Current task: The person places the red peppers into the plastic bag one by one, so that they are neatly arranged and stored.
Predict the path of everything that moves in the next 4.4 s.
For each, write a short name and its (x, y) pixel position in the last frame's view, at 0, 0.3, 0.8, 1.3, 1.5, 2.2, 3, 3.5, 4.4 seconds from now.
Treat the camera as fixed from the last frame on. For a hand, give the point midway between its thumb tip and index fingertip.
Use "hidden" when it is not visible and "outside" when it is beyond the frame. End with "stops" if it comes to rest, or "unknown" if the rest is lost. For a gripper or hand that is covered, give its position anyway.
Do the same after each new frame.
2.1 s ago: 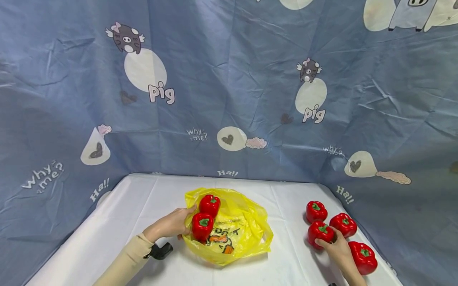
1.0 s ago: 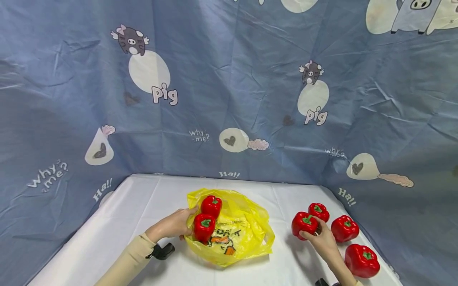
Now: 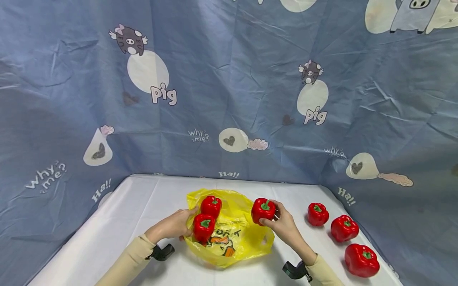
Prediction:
red bell pepper: (263, 211) (249, 213) (235, 222) (227, 231) (224, 236) (219, 242) (215, 246) stops
right hand: (260, 210) (245, 212) (231, 221) (223, 231) (220, 235) (214, 243) (211, 245) (219, 244) (238, 243)

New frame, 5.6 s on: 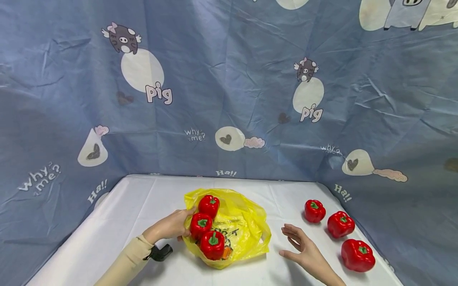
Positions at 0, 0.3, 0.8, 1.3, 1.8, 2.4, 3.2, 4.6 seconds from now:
red bell pepper: (358, 255) (358, 255) (358, 255) (358, 255) (358, 255) (358, 255) hidden (323, 239)
right hand: (276, 236) (288, 234) (307, 229) (333, 226) (359, 232) (360, 244) unknown

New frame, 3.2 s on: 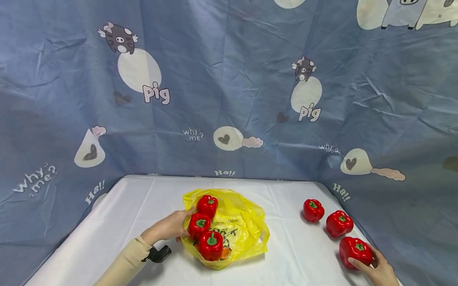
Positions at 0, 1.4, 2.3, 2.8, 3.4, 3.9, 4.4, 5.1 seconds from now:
red bell pepper: hidden (321, 238) (286, 221) (264, 217) (239, 215) (226, 218) stops

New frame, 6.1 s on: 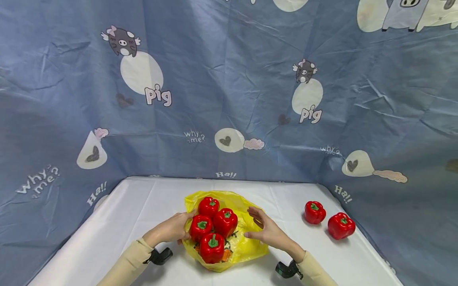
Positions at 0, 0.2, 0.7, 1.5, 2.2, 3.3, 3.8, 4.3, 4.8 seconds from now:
right hand: (241, 220) (244, 219) (251, 220) (277, 213) (306, 202) (314, 209) (313, 208) (313, 210) (312, 214)

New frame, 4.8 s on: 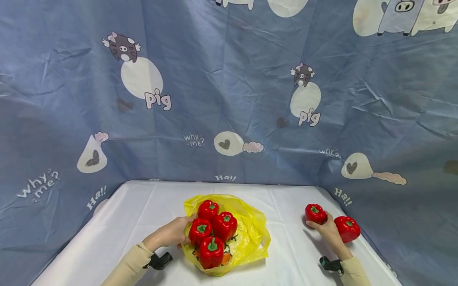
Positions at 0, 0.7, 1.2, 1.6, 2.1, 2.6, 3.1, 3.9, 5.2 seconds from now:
red bell pepper: (316, 214) (316, 214) (315, 215) (314, 215) (311, 215) (301, 212) (291, 210) (272, 214) (247, 231)
right hand: (312, 217) (312, 217) (312, 217) (311, 217) (308, 216) (298, 213) (286, 210) (267, 215) (241, 232)

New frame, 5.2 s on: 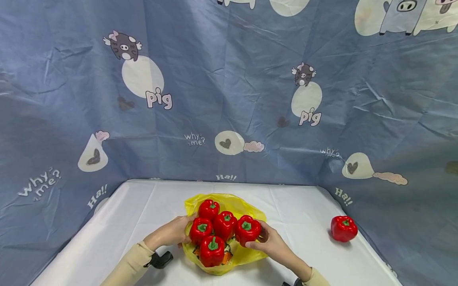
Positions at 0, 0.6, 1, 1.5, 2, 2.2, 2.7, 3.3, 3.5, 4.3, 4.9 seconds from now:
red bell pepper: (248, 230) (240, 243) (238, 247) stops
right hand: (242, 231) (236, 243) (233, 248) (233, 248) (235, 247) (236, 245) (250, 232) (266, 223) (276, 219) (309, 215) (325, 209)

